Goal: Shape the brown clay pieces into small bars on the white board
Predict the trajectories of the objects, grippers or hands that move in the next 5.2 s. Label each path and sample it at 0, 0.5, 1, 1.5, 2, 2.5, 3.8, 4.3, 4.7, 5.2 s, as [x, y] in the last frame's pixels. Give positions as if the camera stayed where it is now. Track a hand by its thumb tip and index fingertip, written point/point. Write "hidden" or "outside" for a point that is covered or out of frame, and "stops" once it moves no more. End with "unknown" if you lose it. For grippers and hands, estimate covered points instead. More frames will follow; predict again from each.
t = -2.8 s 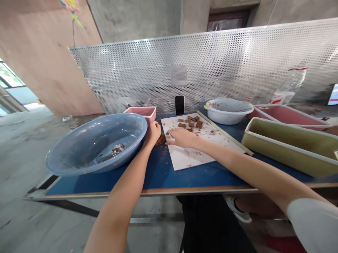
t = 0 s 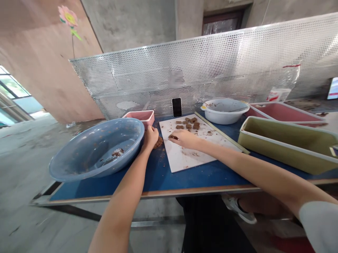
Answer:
brown clay piece: [174, 138] [185, 134] [184, 133] [184, 133] [185, 133] [184, 132] [184, 131] [191, 127] [188, 128] [189, 130]
small brown clay ball: [171, 137] [171, 137] hidden hidden hidden hidden hidden [174, 133] [182, 140] [183, 142]
left hand: [154, 130]/[155, 129] [163, 127]/[167, 124] [176, 129]/[178, 128] [175, 128]/[178, 128] [184, 128]/[181, 136] [186, 131]/[179, 138] [185, 128]/[180, 135] [184, 134]/[181, 134] [181, 139]/[182, 138] [177, 135]/[180, 135]
right hand: [169, 140]/[172, 142] [179, 134]/[181, 136] [183, 130]/[186, 138] [180, 135]/[180, 134] [181, 134]/[184, 136] [181, 136]/[183, 134] [183, 131]/[184, 135] [187, 125]/[188, 129] [185, 128]/[185, 131] [182, 132]/[185, 132]

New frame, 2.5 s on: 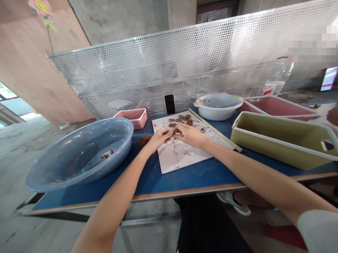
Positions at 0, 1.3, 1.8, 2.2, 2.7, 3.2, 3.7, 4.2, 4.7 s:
brown clay piece: [175, 131] [175, 130] [182, 125] [179, 127] [180, 129] [180, 130] [180, 130] [177, 132] [177, 131]
small brown clay ball: hidden hidden [164, 133] [173, 140] stops
left hand: [176, 131]/[171, 138] [175, 127]/[171, 135] [175, 133]/[172, 133] [173, 139]/[174, 137] [168, 134]/[172, 135] [168, 135]/[172, 135] [171, 131]/[172, 135] [176, 133]/[175, 135] [175, 131]/[174, 134]
right hand: [172, 136]/[174, 134] [174, 131]/[176, 134] [177, 124]/[180, 128] [176, 127]/[176, 130] [173, 132]/[176, 131] [172, 133]/[176, 132] [171, 132]/[176, 131] [174, 134]/[172, 133] [174, 132]/[173, 133]

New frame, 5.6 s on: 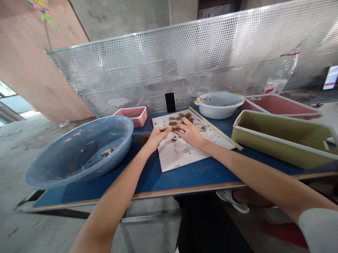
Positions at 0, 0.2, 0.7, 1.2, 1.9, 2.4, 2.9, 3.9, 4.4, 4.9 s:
left hand: [174, 128]/[171, 134] [170, 122]/[170, 131] [166, 123]/[168, 126] [166, 123]/[169, 126] [178, 131]/[176, 129] [176, 129]/[174, 129] [174, 125]/[172, 132] stops
right hand: [173, 130]/[173, 130] [174, 129]/[174, 129] [174, 129]/[175, 131] [172, 131]/[176, 132] [177, 124]/[180, 133] [177, 126]/[177, 130] [176, 129]/[173, 128] stops

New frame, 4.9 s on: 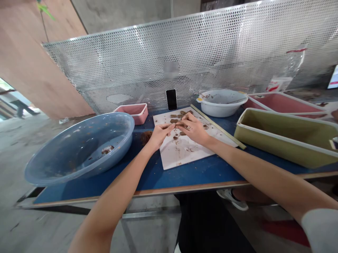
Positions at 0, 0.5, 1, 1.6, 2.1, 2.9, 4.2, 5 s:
left hand: [177, 125]/[173, 132] [176, 123]/[171, 133] [173, 121]/[176, 120] [175, 122]/[177, 121] [175, 120]/[173, 128] [178, 124]/[176, 129] [176, 123]/[177, 126] [177, 123]/[173, 130]

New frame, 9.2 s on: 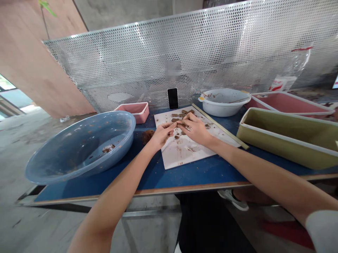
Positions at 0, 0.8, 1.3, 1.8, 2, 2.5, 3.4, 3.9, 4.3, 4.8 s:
left hand: [180, 123]/[177, 127] [174, 119]/[174, 123] [174, 119]/[173, 122] [174, 119]/[174, 122] [174, 120]/[174, 123] [180, 124]/[178, 127] [180, 123]/[176, 129] [180, 124]/[177, 128] [181, 124]/[178, 128] [181, 127]/[179, 128]

